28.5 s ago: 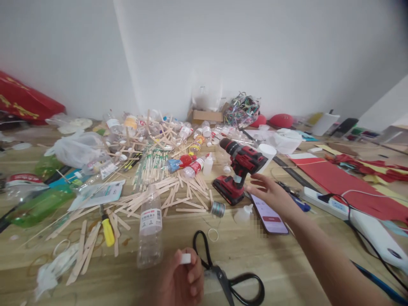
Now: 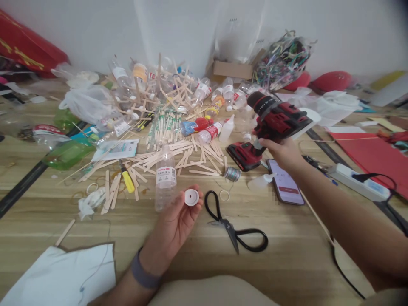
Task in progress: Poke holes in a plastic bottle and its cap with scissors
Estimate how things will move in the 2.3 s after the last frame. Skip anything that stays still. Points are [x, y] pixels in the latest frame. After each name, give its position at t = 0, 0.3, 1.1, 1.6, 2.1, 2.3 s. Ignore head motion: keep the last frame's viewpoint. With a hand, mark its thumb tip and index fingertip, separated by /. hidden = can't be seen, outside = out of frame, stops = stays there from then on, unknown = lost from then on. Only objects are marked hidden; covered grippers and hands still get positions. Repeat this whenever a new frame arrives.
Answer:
white plastic bottle cap: [191, 197] [180, 199] [193, 219] [189, 203] [194, 204] [196, 204]
black-handled scissors: [229, 228] [229, 228] [237, 226] [233, 206] [225, 238] [227, 235]
left hand: [185, 195]/[194, 189] [176, 183]/[186, 197] [188, 195]/[204, 223] [180, 192]/[193, 202] [195, 206]/[191, 195] [195, 210]/[191, 196]
right hand: [258, 134]/[258, 130] [273, 209]/[269, 207] [256, 247]/[254, 254] [224, 226]/[235, 223] [226, 263]/[215, 226] [229, 258]/[219, 222]

